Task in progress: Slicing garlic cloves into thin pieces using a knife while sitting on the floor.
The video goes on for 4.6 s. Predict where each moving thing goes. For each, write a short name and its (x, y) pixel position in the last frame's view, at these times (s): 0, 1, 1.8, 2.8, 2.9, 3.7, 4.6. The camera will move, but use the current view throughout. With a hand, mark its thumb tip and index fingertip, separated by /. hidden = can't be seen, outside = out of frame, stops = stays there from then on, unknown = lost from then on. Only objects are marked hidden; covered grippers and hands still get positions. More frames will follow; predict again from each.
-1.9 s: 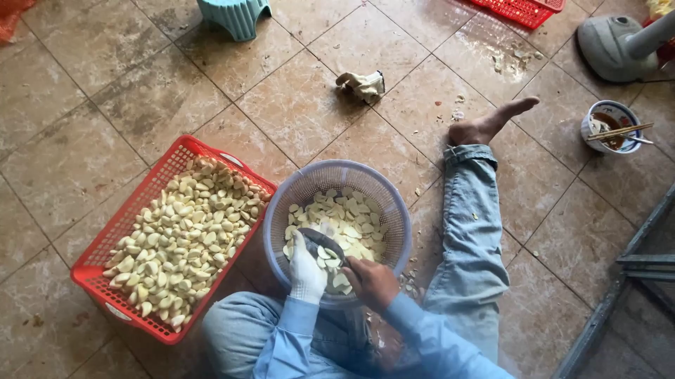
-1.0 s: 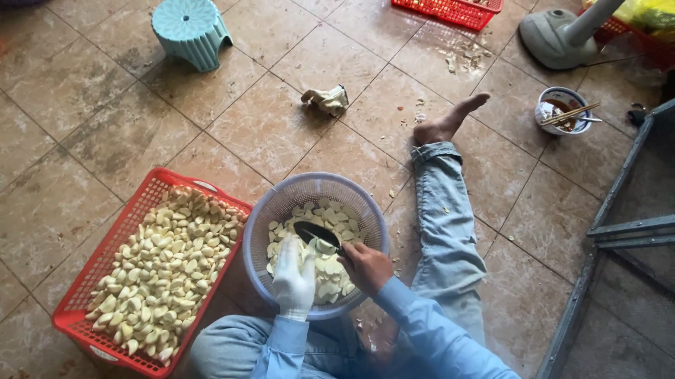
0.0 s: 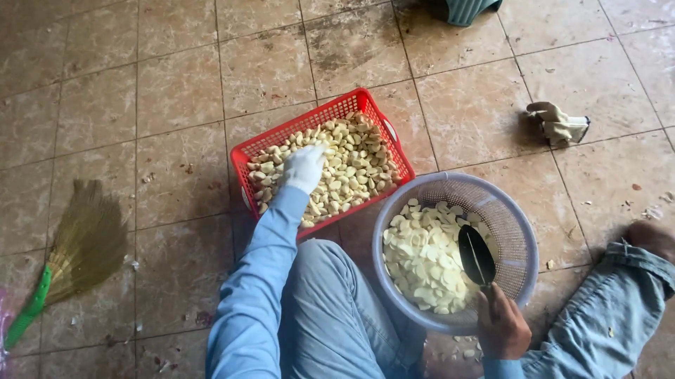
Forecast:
dark wide-bladed slicing knife: (477, 258) (462, 243) (448, 240) (424, 258) (443, 244) (431, 253) (455, 248)
peeled garlic cloves: hidden (415, 250) (435, 265) (408, 259) (421, 251) (424, 259) hidden
left hand: (323, 153)/(328, 145) (425, 256)/(429, 243) (430, 269)/(438, 256) (395, 229)/(409, 237) (413, 261)/(410, 234) (421, 216)/(432, 238) (441, 292)/(446, 276)
right hand: (482, 296)/(496, 285) (447, 287)/(460, 271) (446, 283)/(456, 268) (433, 292)/(435, 285) (448, 279)/(448, 279) (435, 290)/(442, 279) (457, 284)/(471, 276)

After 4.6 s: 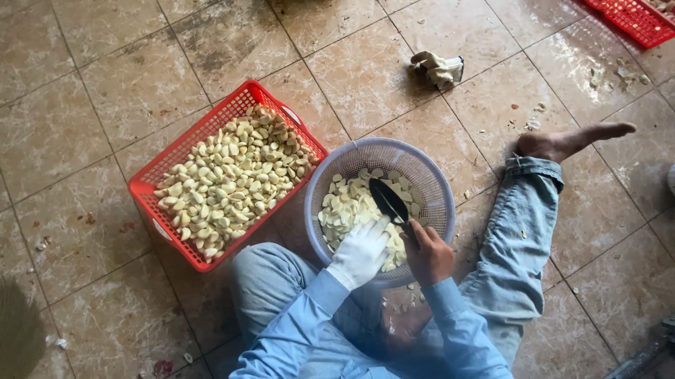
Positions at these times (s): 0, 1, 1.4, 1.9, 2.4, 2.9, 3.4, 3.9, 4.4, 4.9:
dark wide-bladed slicing knife: (390, 203) (404, 212) (402, 208) (400, 203) (372, 216) (354, 232) (368, 213) (361, 224) (368, 218) (385, 219)
peeled garlic cloves: hidden hidden (239, 163) (370, 245) (348, 231) (348, 240) (358, 227) (353, 233) (357, 229) hidden
left hand: (389, 248)/(389, 232) (250, 166)/(242, 163) (241, 163)/(244, 153) (379, 252)/(378, 235) (339, 202)/(357, 211) (331, 215)/(334, 213) (354, 240)/(349, 217) (333, 212)/(350, 204) (339, 211)/(356, 212) (382, 232)/(373, 203)
right hand: (401, 235)/(410, 223) (414, 249)/(422, 233) (411, 245)/(419, 230) (388, 249)/(398, 229) (384, 247)/(388, 242) (372, 262)/(377, 251) (378, 244)/(384, 235) (376, 254)/(381, 244) (382, 246)/(387, 234) (393, 242)/(399, 230)

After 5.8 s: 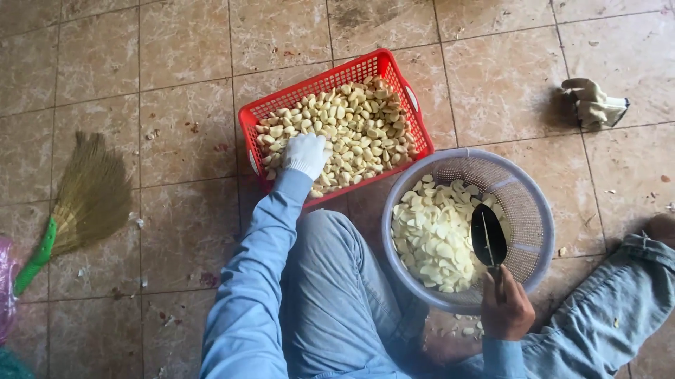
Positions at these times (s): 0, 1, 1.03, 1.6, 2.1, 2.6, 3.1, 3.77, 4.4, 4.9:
dark wide-bladed slicing knife: (488, 238) (463, 220) (466, 221) (467, 229) (447, 237) (441, 243) (449, 237) (451, 231) (454, 236) (444, 239)
peeled garlic cloves: hidden (438, 262) (440, 263) (436, 247) (428, 238) (433, 244) (440, 239) (441, 238) (443, 242) (435, 250)
left hand: (330, 150)/(318, 147) (443, 249)/(443, 260) (446, 250)/(444, 261) (425, 223)/(440, 226) (415, 213)/(434, 228) (428, 205)/(453, 212) (420, 205)/(450, 209) (422, 206)/(446, 210) (424, 213)/(432, 224) (439, 206)/(436, 219)
right hand: (488, 277)/(505, 266) (443, 266)/(467, 246) (443, 266)/(468, 247) (457, 272)/(469, 261) (449, 273)/(458, 261) (445, 281)/(457, 267) (450, 272)/(460, 260) (454, 265)/(464, 254) (451, 271)/(459, 261) (441, 279)/(453, 268)

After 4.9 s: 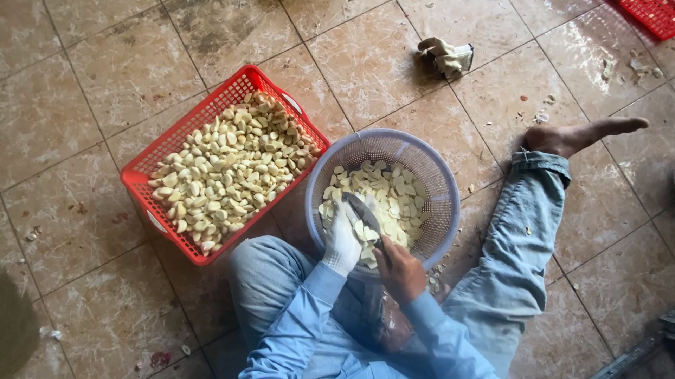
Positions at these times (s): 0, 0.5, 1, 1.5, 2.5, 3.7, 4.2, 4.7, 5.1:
dark wide-bladed slicing knife: (364, 215) (371, 201) (376, 193) (388, 206) (405, 199) (366, 215) (362, 206) (371, 190) (372, 197)
peeled garlic cloves: (360, 227) (364, 213) (369, 209) hidden hidden hidden hidden hidden hidden
peeled garlic cloves: hidden hidden hidden hidden hidden (353, 224) (355, 213) (362, 203) (362, 208)
left hand: (346, 187)/(352, 199) (372, 224)/(349, 196) (338, 202)/(364, 196) (385, 226)/(387, 196) (221, 158)/(218, 160) (341, 195)/(346, 205) (349, 203)/(346, 197) (372, 218)/(354, 196) (345, 188)/(363, 189)
right hand: (374, 252)/(380, 237) (382, 234)/(388, 220) (386, 228)/(393, 214) (396, 236)/(402, 220) (416, 236)/(426, 218) (381, 246)/(385, 231) (374, 237)/(380, 224) (382, 223)/(389, 209) (382, 231)/(389, 218)

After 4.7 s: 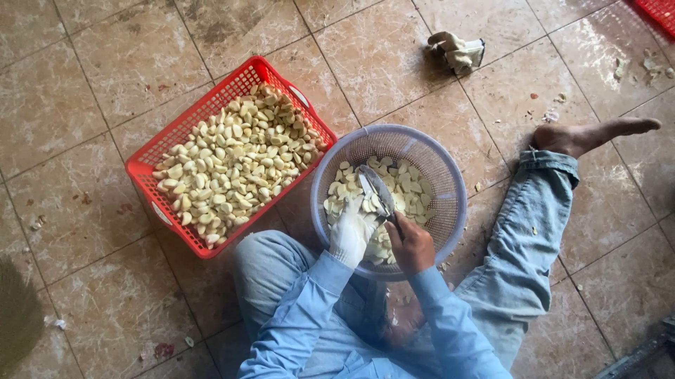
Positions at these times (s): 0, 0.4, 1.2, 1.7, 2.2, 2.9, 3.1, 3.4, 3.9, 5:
dark wide-bladed slicing knife: (377, 192) (378, 199) (376, 208) (389, 193) (399, 196) (412, 205) (406, 211) (405, 206) (414, 198) (401, 202)
left hand: (377, 221)/(359, 198) (350, 189)/(369, 191) (369, 214)/(366, 206) (370, 205)/(370, 206) (387, 236)/(390, 220) (369, 287)/(359, 276) (368, 297)/(361, 286) (380, 292)/(370, 284) (220, 180)/(222, 172) (382, 250)/(381, 234)
right hand: (387, 225)/(394, 212) (387, 233)/(394, 220) (387, 241)/(395, 228) (399, 229)/(408, 213) (410, 230)/(418, 214) (422, 241)/(433, 226) (417, 243)/(426, 228) (417, 242)/(426, 227) (423, 237)/(433, 221) (383, 243)/(397, 226)

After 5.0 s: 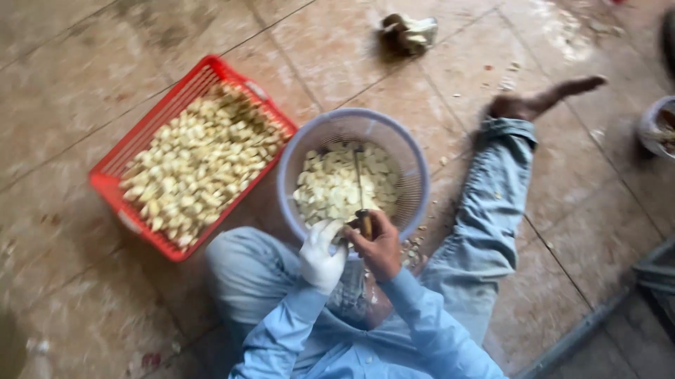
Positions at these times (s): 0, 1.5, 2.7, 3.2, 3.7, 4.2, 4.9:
dark wide-bladed slicing knife: (360, 187) (338, 190) (336, 202) (344, 193) (361, 198) (356, 190) (380, 187)
peeled garlic cloves: (337, 239) (330, 197) (334, 215) (336, 199) hidden hidden hidden
left hand: (346, 237)/(342, 222) (308, 190)/(322, 180) (306, 185)/(329, 177) (311, 179)/(326, 190) (360, 213)/(363, 189) (357, 230)/(362, 211) (178, 149)/(175, 140)
right hand: (347, 230)/(359, 212) (356, 218)/(361, 217) (355, 230)/(359, 217) (360, 221)/(366, 208) (373, 220)/(377, 205) (376, 222)/(380, 206) (393, 221)/(401, 205)

